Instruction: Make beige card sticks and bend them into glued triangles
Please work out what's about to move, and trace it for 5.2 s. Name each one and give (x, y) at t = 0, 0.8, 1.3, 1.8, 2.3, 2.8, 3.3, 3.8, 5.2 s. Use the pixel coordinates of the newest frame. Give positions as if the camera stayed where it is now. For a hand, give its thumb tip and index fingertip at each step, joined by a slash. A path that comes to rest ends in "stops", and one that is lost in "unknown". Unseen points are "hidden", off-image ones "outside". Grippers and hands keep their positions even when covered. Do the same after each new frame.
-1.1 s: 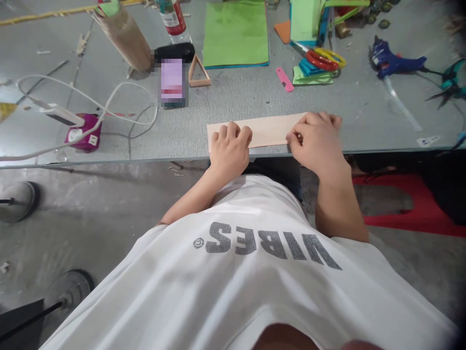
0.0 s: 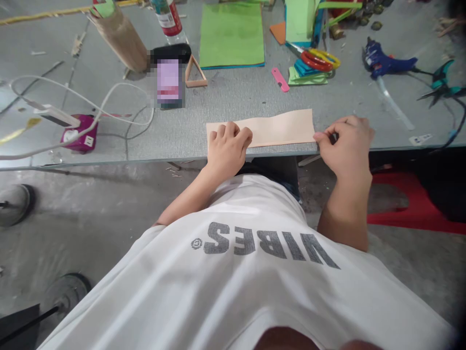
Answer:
beige card strip: (261, 131) (262, 130) (261, 131) (262, 131) (260, 138) (258, 139) (259, 136) (267, 135) (272, 137)
left hand: (245, 140)/(247, 143) (242, 142)/(247, 142) (242, 141)/(246, 142) (240, 143)/(248, 145) (236, 151)/(238, 157) (232, 150)/(233, 157) (219, 147)/(218, 150) (212, 145)/(212, 147) (233, 165)/(236, 141)
right hand: (314, 128)/(322, 141) (252, 158)/(245, 147) (281, 153)/(284, 141) (276, 154)/(272, 145) (274, 151)/(272, 157) (275, 149)/(272, 157) (276, 144)/(273, 152) (294, 141)/(293, 145) (288, 141)/(286, 147)

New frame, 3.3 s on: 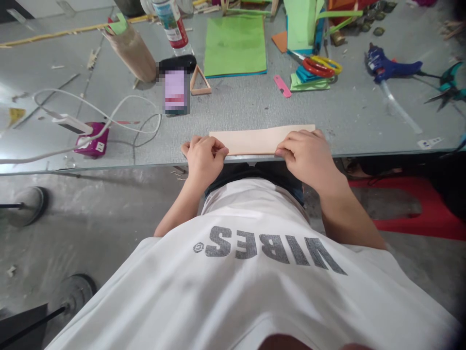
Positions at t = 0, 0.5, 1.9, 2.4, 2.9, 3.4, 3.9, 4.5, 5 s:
beige card strip: (262, 141) (270, 139) (275, 142) (270, 139) (251, 134) stops
left hand: (222, 151)/(222, 155) (216, 149)/(216, 151) (236, 169)/(240, 145) (232, 167)/(233, 145) (243, 166)/(237, 141) (244, 168)/(239, 142) (244, 171)/(247, 144) (245, 172)/(248, 144) (245, 175)/(248, 145)
right hand: (280, 148)/(276, 156) (297, 145)/(296, 150) (291, 146)/(289, 151) (303, 143)/(300, 150) (282, 139)/(279, 143) (296, 137)/(295, 145) (299, 138)/(289, 140) (267, 163)/(268, 141) (250, 165)/(252, 146)

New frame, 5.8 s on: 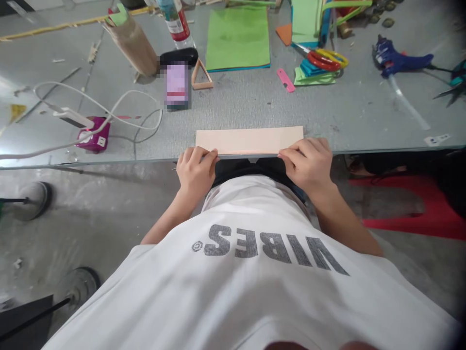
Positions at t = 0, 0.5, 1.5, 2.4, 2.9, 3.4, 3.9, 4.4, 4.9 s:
left hand: (214, 157)/(218, 154) (207, 155)/(204, 162) (201, 150)/(201, 151) (230, 164)/(232, 149) (228, 158)/(232, 153) (221, 152)/(227, 157) (217, 147)/(213, 150) (210, 146)/(209, 145) (210, 146)/(208, 147)
right hand: (280, 152)/(279, 158) (284, 149)/(280, 158) (288, 143)/(279, 147) (244, 162)/(235, 148) (289, 161)/(283, 147) (294, 150)/(288, 157) (296, 145)/(291, 151) (254, 155)/(240, 146) (225, 167)/(219, 147)

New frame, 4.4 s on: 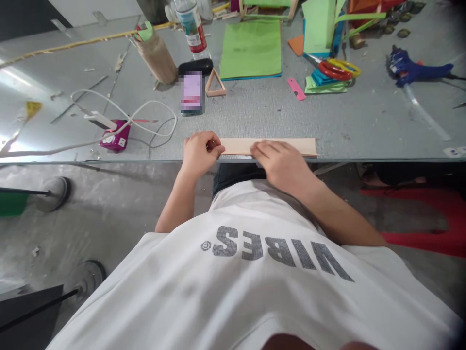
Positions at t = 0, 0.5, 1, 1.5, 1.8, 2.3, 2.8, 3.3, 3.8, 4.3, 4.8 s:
left hand: (219, 149)/(219, 149) (220, 149)/(218, 150) (220, 149)/(217, 150) (214, 149)/(218, 150) (212, 157)/(223, 158) (230, 157)/(229, 164) (222, 152)/(221, 157) (216, 149)/(219, 150) (217, 150)/(219, 151) (241, 166)/(242, 150) (241, 165)/(243, 150)
right hand: (262, 160)/(249, 150) (233, 170)/(228, 151) (265, 173)/(263, 153) (298, 168)/(291, 156) (300, 159)/(292, 161) (301, 152)/(294, 159) (301, 146)/(297, 151) (311, 145)/(308, 146) (271, 156)/(260, 148) (244, 166)/(237, 149) (290, 166)/(294, 147)

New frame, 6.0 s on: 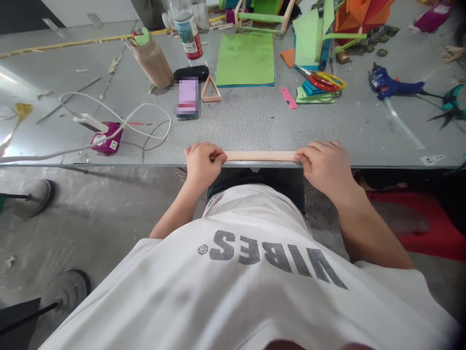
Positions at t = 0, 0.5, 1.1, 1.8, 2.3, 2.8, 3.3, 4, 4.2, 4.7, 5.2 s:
left hand: (220, 157)/(222, 160) (213, 156)/(222, 158) (233, 168)/(234, 155) (226, 162)/(224, 163) (221, 157)/(219, 162) (218, 154)/(215, 157) (216, 153)/(218, 150) (240, 172)/(240, 154) (238, 170)/(239, 155) (224, 156)/(226, 155) (228, 152)/(232, 151)
right hand: (300, 155)/(295, 160) (289, 160)/(275, 158) (247, 173)/(238, 157) (298, 167)/(293, 161) (303, 156)/(299, 162) (296, 151)/(303, 158) (282, 159)/(265, 155) (265, 173)/(263, 151) (291, 173)/(294, 152) (300, 158)/(300, 163) (298, 144)/(305, 145)

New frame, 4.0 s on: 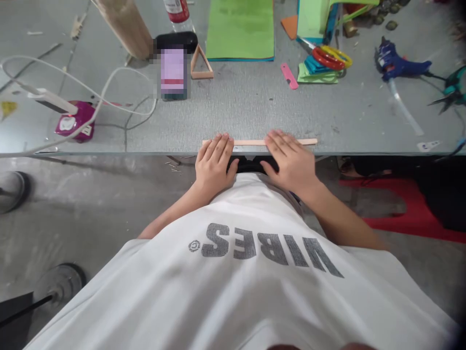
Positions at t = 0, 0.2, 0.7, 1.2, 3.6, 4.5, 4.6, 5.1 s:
beige card strip: (260, 143) (260, 141) (262, 147) (264, 136) (236, 91) stops
blue hot glue gun: (398, 66) (398, 66) (398, 66) (398, 66) hidden hidden (305, 61) (313, 54)
left hand: (235, 160)/(235, 140) (233, 157)/(234, 141) (218, 143)/(219, 142) (222, 137)/(226, 137) (247, 79)/(249, 89) (250, 83)/(252, 93) stops
right hand: (262, 160)/(260, 136) (288, 161)/(292, 138) (299, 144)/(298, 150) (298, 129)/(305, 130) unknown

